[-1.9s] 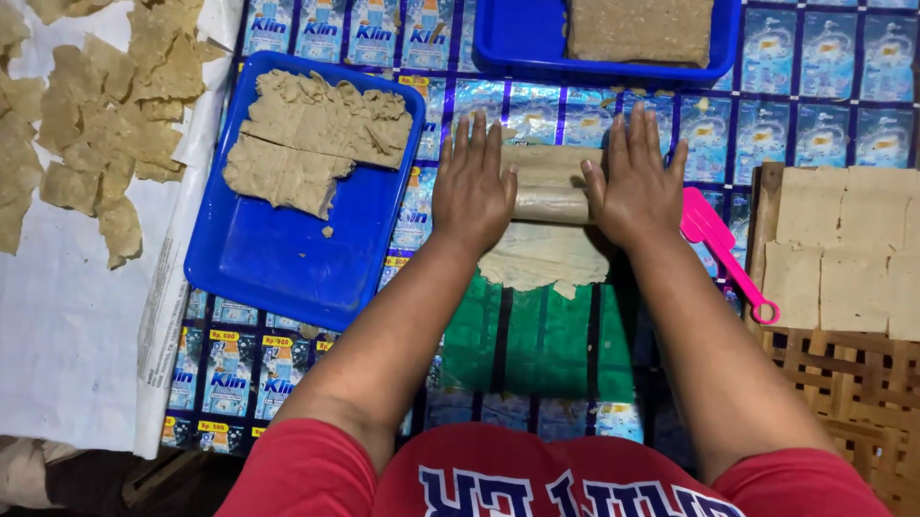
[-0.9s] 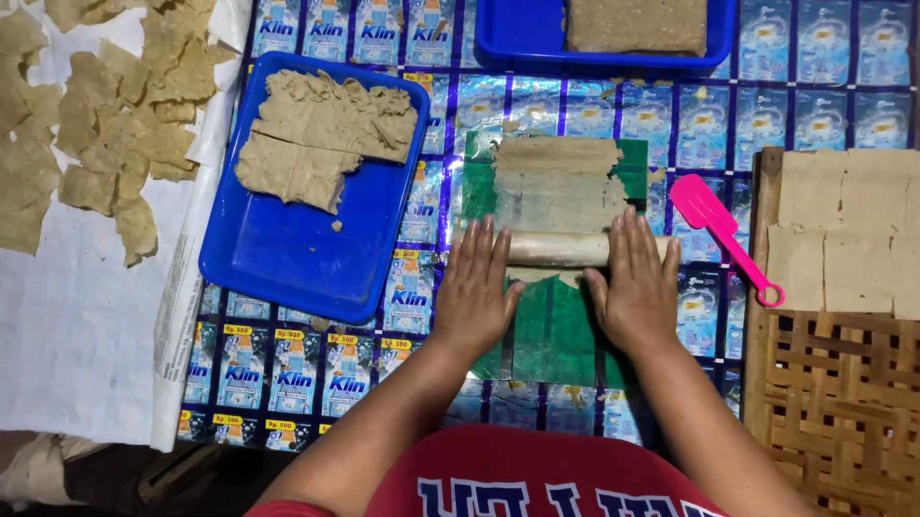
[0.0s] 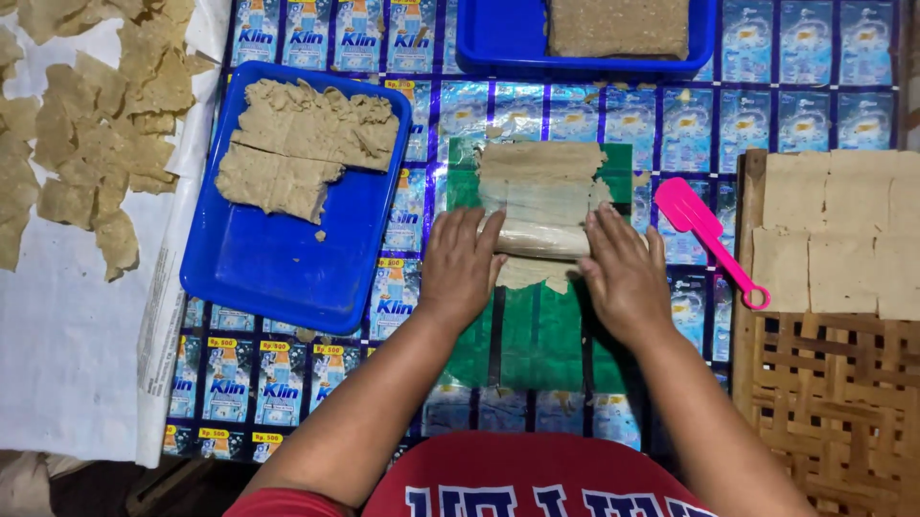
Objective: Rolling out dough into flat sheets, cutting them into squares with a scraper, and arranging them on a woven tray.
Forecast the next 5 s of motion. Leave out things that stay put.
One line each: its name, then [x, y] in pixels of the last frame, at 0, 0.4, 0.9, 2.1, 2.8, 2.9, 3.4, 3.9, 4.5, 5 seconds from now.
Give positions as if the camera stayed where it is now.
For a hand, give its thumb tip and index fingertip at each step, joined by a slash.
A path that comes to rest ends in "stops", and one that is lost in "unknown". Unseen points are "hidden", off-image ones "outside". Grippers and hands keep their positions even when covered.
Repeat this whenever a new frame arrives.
wooden rolling pin: [543, 238] [498, 198] [453, 207] [452, 202] [448, 207] [447, 206] [446, 208] [445, 206] [446, 210] [452, 210]
pink plastic scraper: [709, 238] [675, 232] [591, 310] [591, 232] [521, 313] [520, 313] [515, 282] [517, 244] [639, 230] [653, 215]
left hand: [504, 257]/[503, 209] [481, 276]/[450, 250] [461, 284]/[458, 248] [458, 282]/[459, 252] [456, 285]/[456, 257] [456, 286]/[456, 257] stops
right hand: [580, 262]/[589, 218] [685, 243]/[692, 236] [589, 325]/[601, 327] [589, 239]/[599, 242] [519, 324]/[533, 315] [516, 327]/[529, 319] [513, 295]/[525, 291] [515, 254]/[529, 252] [640, 247]/[649, 228] [661, 219]/[662, 209]

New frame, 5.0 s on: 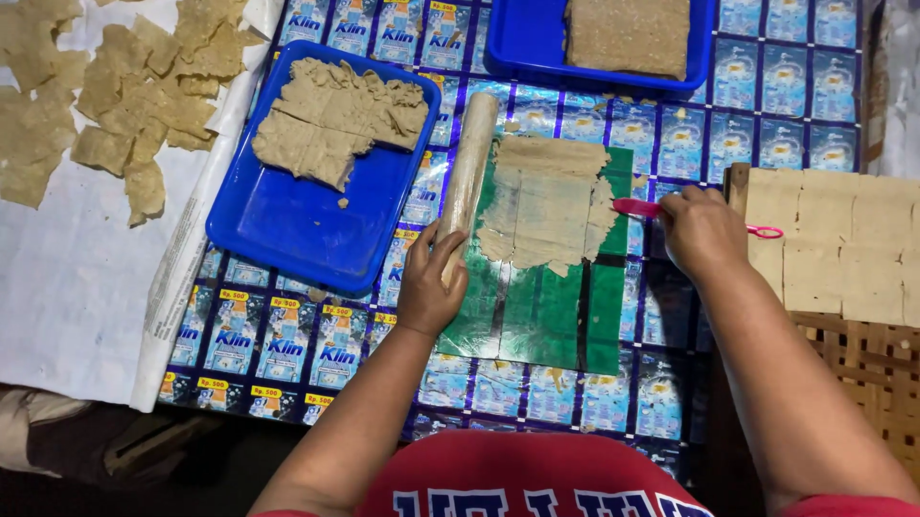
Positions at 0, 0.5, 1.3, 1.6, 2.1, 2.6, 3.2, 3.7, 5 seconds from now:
pink plastic scraper: [658, 211] [634, 200] [563, 189] [600, 192] [642, 254] [608, 249] [552, 242] [645, 270] [560, 284]
right hand: [665, 215]/[667, 206] [646, 202]/[647, 204] [569, 193]/[571, 192] [607, 206]/[609, 200] [655, 266]/[652, 263] [618, 256]/[618, 255] [556, 250]/[560, 250] [649, 286]/[643, 258] [564, 300]/[570, 304]

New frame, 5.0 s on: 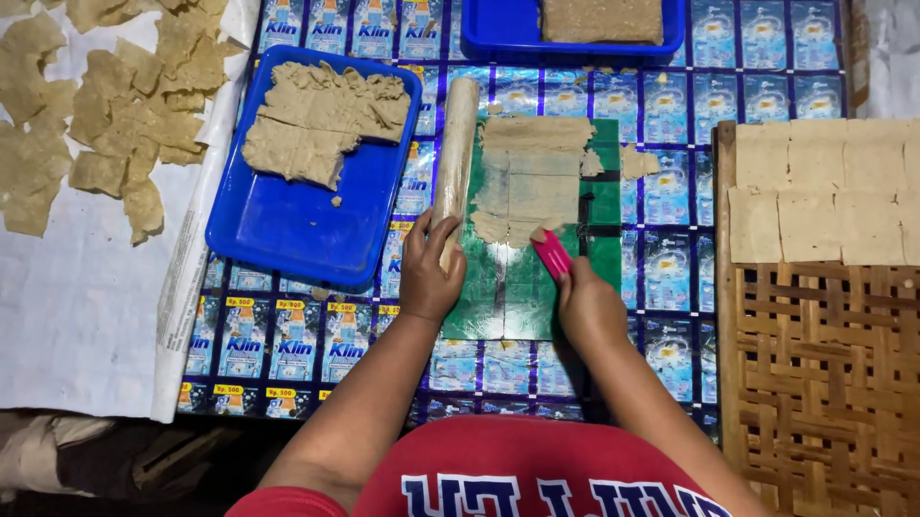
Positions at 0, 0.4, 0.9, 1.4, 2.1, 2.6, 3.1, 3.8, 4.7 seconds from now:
pink plastic scraper: [558, 264] [579, 264] [550, 256] [601, 222] [587, 239] [573, 249] stops
cut dough square: hidden hidden hidden [561, 196] [512, 166] [640, 240] [891, 350] outside outside
left hand: [457, 248]/[459, 219] [458, 249]/[459, 219] [462, 248]/[462, 220] [574, 253]/[553, 191] [515, 169]/[514, 157] [628, 210]/[634, 213] [875, 327]/[848, 338] [880, 424]/[880, 400] [879, 434]/[898, 412]
right hand: [562, 278]/[569, 282] [576, 277]/[582, 278] [571, 291]/[557, 256] [599, 229]/[594, 220] [587, 278]/[587, 250] [711, 258]/[676, 252] outside outside outside

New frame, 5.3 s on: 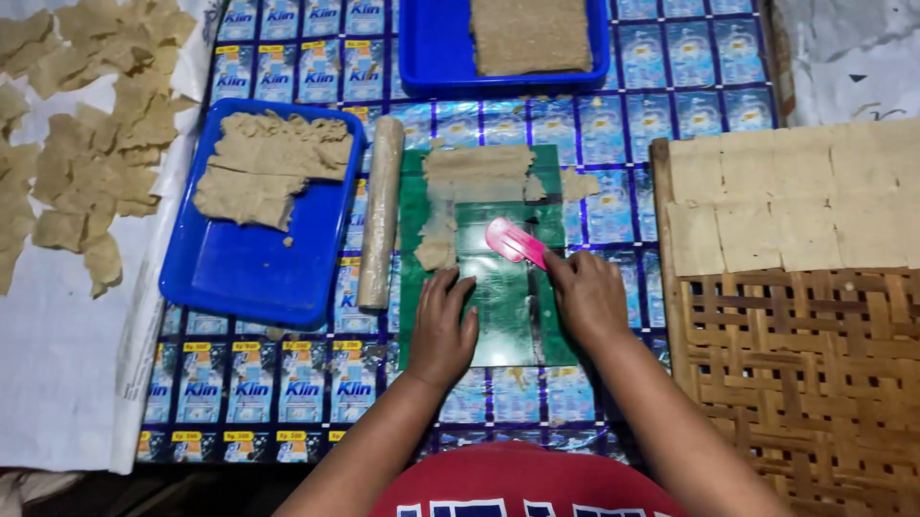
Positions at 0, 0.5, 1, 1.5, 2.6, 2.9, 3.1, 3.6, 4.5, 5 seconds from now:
pink plastic scraper: [529, 250] [473, 250] [494, 208] [542, 208] [590, 192] [567, 177] stops
left hand: [473, 309]/[474, 278] [460, 320]/[442, 305] [444, 307]/[441, 289] [429, 199]/[412, 160] [469, 183]/[449, 143] [466, 181]/[454, 150] [461, 177]/[458, 147] [459, 177]/[453, 148] [449, 191]/[458, 180] [444, 205]/[468, 170]
right hand: [559, 280]/[544, 259] [505, 273]/[483, 259] [520, 241]/[513, 224] [553, 258]/[559, 234] [618, 245]/[629, 223] [534, 175]/[526, 151] [509, 167]/[510, 144] [514, 164]/[531, 160] [501, 191]/[493, 153] [483, 236]/[490, 196]

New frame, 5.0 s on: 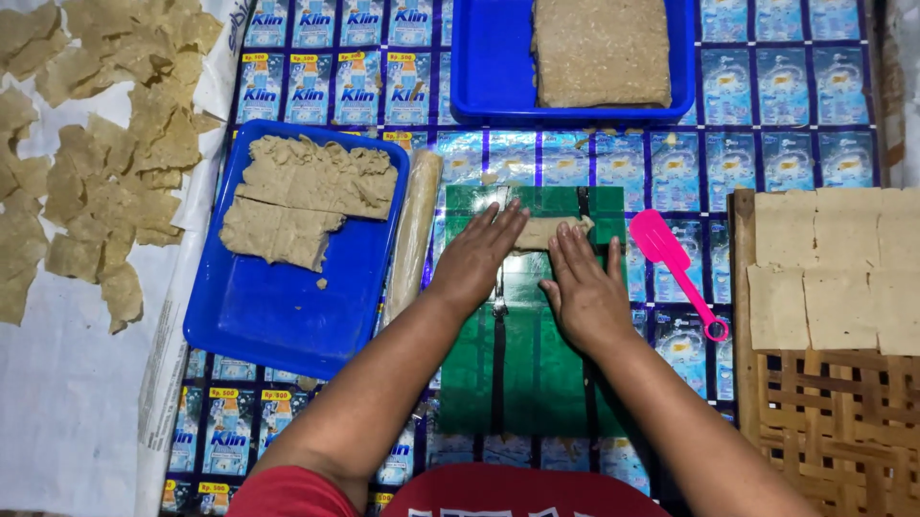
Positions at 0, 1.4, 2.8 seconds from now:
wooden rolling pin: [411, 241] [533, 250] [519, 236]
rolled dough sheet: [546, 233] [531, 260] [531, 260]
left hand: [500, 245]/[528, 210] [516, 250]/[487, 215] [470, 201]/[463, 183]
right hand: [541, 279]/[550, 238] [568, 245]/[597, 215] [578, 212]/[589, 202]

